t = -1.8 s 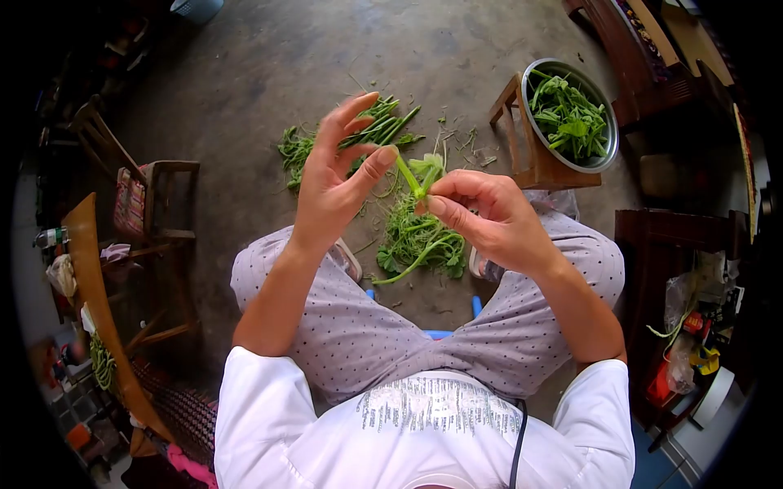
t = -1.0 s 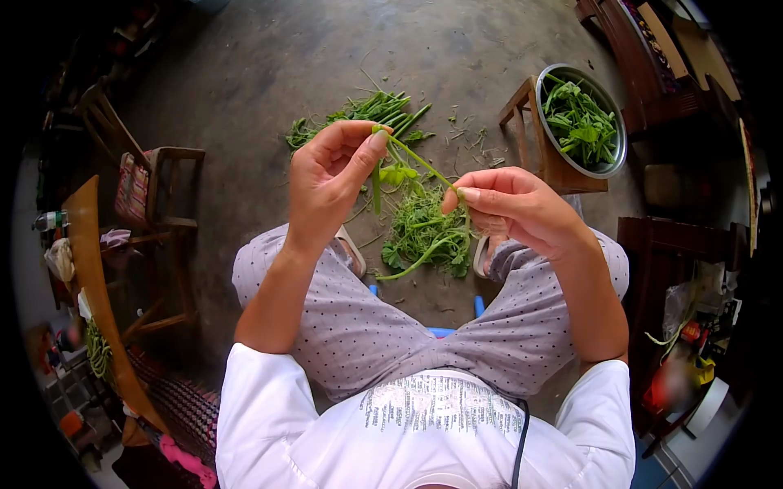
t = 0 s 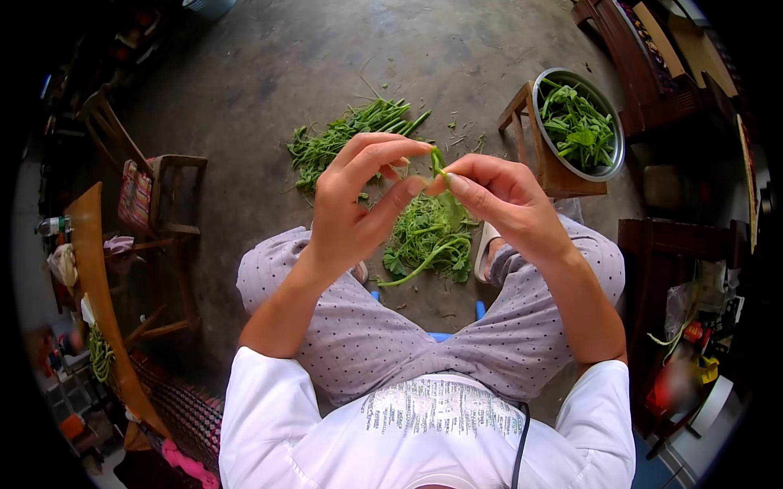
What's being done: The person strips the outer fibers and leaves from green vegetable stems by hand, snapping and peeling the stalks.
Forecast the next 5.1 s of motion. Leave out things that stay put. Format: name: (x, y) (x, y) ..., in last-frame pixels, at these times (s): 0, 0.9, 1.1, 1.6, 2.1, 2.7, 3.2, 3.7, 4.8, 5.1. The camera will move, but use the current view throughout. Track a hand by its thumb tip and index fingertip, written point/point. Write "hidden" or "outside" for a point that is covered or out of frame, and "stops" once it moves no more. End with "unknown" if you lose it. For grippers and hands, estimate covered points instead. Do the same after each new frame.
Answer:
short forked green shoot with a leaf: (442, 177) (408, 187) (380, 163) (367, 165) (398, 183) (415, 195) (415, 200) (417, 185) (423, 187) (424, 194)
left hand: (422, 176)/(422, 147) (389, 149)/(394, 142) (334, 126)/(345, 127) (320, 132)/(334, 129) (373, 154)/(391, 141) (404, 182)/(411, 159) (396, 179)/(407, 163) (395, 176)/(404, 155) (397, 178)/(407, 162) (388, 172)/(397, 155)
right hand: (453, 183)/(434, 188) (446, 193)/(449, 198) (461, 204)/(464, 207) (411, 202)/(416, 163) (423, 174)/(409, 160) (429, 171)/(424, 167) (434, 161)/(427, 158) (421, 175)/(418, 161) (429, 179)/(430, 169) (435, 156)/(428, 155)

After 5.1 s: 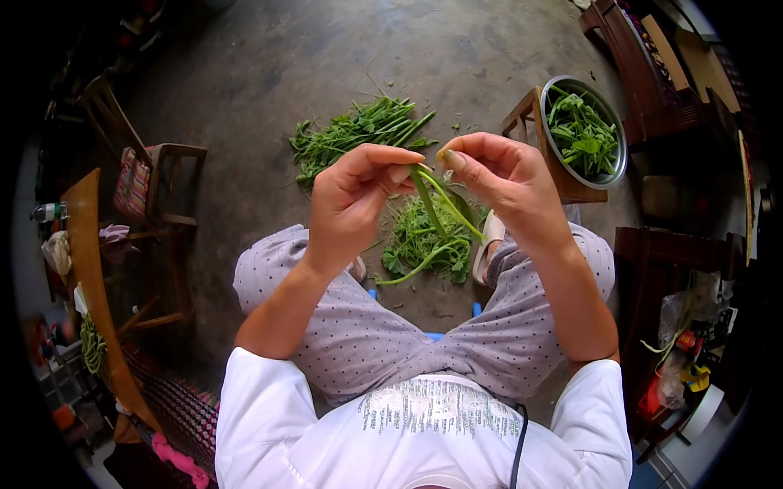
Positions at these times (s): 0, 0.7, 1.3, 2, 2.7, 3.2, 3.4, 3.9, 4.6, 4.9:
short forked green shoot with a leaf: (438, 196) (406, 174) hidden hidden hidden hidden hidden hidden hidden hidden
long thick green stalk: hidden (420, 125) (420, 125) (413, 141) (408, 125) (391, 145) (381, 139) (376, 138) stops
left hand: (402, 172)/(412, 154) (365, 148)/(375, 131) (466, 90)/(456, 75) (406, 149)/(399, 146) (400, 111)/(410, 111) (390, 151)/(401, 126) (387, 152)/(396, 125) (384, 151)/(391, 125) (375, 147)/(380, 114) (379, 147)/(384, 112)
right hand: (453, 158)/(444, 156) (487, 204)/(452, 172) (438, 244)/(430, 237) (449, 230)/(445, 213) (436, 157)/(416, 161) (434, 172)/(427, 167) (422, 169)/(419, 154) (425, 159)/(428, 152) (417, 159)/(414, 145) (417, 159)/(415, 145)

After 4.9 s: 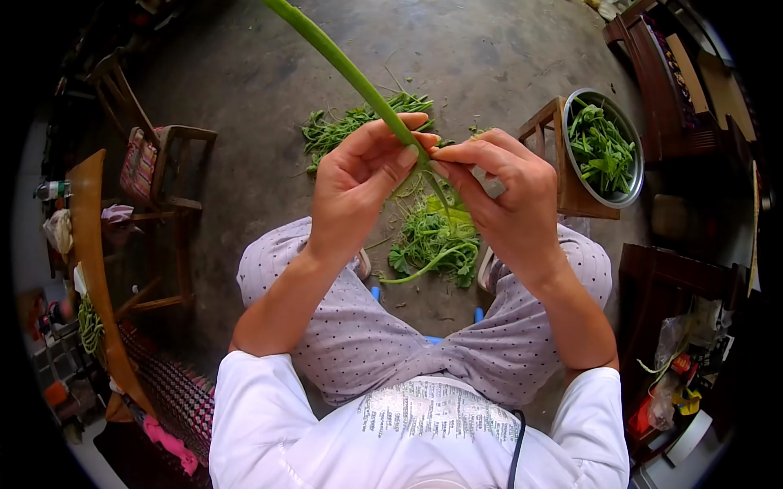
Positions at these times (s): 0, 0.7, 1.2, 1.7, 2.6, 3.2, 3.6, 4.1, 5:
long thick green stalk: (406, 137) (411, 136) (411, 131) (402, 140) (404, 157) (409, 150) (409, 152) (373, 148) (395, 143)
left hand: (412, 153)/(418, 116) (417, 153)/(422, 124) (421, 154)/(426, 127) (409, 154)/(419, 130) (401, 163)/(418, 147) (413, 171)/(425, 154) (415, 170)/(428, 153) (370, 149)/(384, 132) (399, 159)/(410, 138)
right hand: (449, 169)/(449, 155) (445, 173)/(452, 167) (445, 165)/(453, 156) (493, 129)/(479, 131) (433, 195)/(430, 188) (434, 197)/(439, 190) (433, 193)/(440, 187) (547, 133)/(531, 138) (426, 180)/(428, 174)

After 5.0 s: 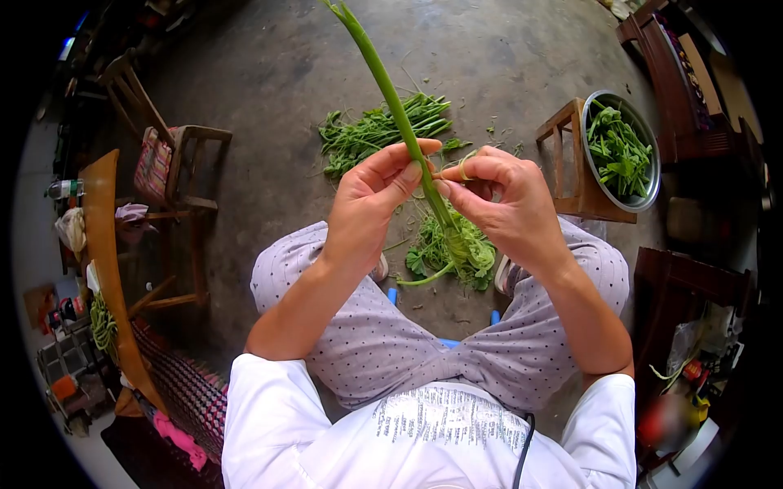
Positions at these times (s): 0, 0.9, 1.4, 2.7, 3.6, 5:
long thick green stalk: (415, 149) (428, 154) (452, 184) (429, 165) (404, 164) (425, 164)
left hand: (419, 166)/(431, 145) (441, 177)/(442, 152) (445, 207)/(452, 186) (432, 186)/(436, 162) (417, 175)/(422, 157) (438, 203)/(437, 153)
right hand: (446, 187)/(448, 181) (461, 176)/(468, 171) (654, 109)/(639, 88) (450, 203)/(456, 193) (480, 167)/(477, 167) (452, 198)/(456, 191)

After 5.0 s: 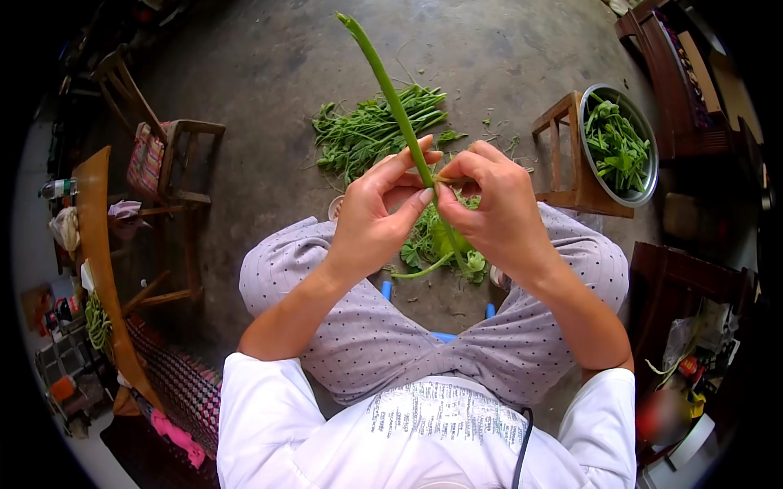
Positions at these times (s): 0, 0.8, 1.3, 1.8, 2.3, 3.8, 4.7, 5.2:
long thick green stalk: (416, 153) (449, 196) (399, 192) (385, 162) (383, 172) (322, 159) (341, 177) (360, 151)
left hand: (430, 193)/(429, 141) (438, 227)/(450, 187) (399, 208)/(412, 175) (388, 179)/(396, 159) (409, 186)/(405, 169) (230, 131)/(237, 101) (273, 144)/(280, 113) (323, 141)/(334, 114)
right hand: (444, 189)/(449, 181) (583, 84)/(564, 76) (610, 110)/(592, 101) (458, 206)/(457, 181) (448, 207)/(445, 183) (451, 218)/(464, 217) (467, 172)/(443, 188) (438, 200)/(425, 187)

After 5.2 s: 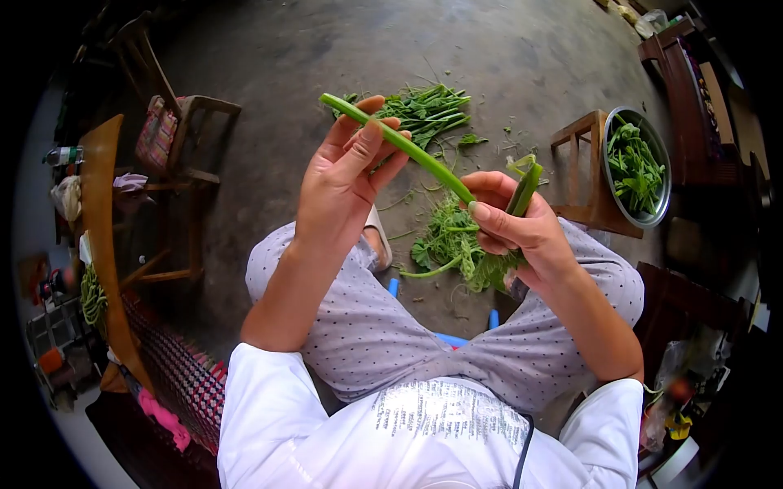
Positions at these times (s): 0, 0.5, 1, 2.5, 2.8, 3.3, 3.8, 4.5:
long thick green stalk: (404, 144) (406, 137) (419, 156) (416, 165) (429, 178) (442, 202) (443, 225) (463, 194)
leafy green shoot tip: (511, 220) (519, 213) (510, 204) (493, 222) (497, 223) (585, 156) (616, 157) (559, 194)
left hand: (365, 129)/(376, 102) (362, 127)/(370, 108) (431, 165)/(423, 148) (416, 146)/(424, 124) (429, 158)/(441, 137) (443, 183)/(460, 163) (442, 218)/(466, 194) (448, 217)/(464, 183)
right hand: (481, 205)/(467, 190) (490, 193)/(478, 190) (471, 186)/(468, 194) (479, 246)/(454, 233) (484, 234)/(464, 214) (536, 147)/(540, 139) (600, 118)/(596, 120) (514, 182)/(500, 182)

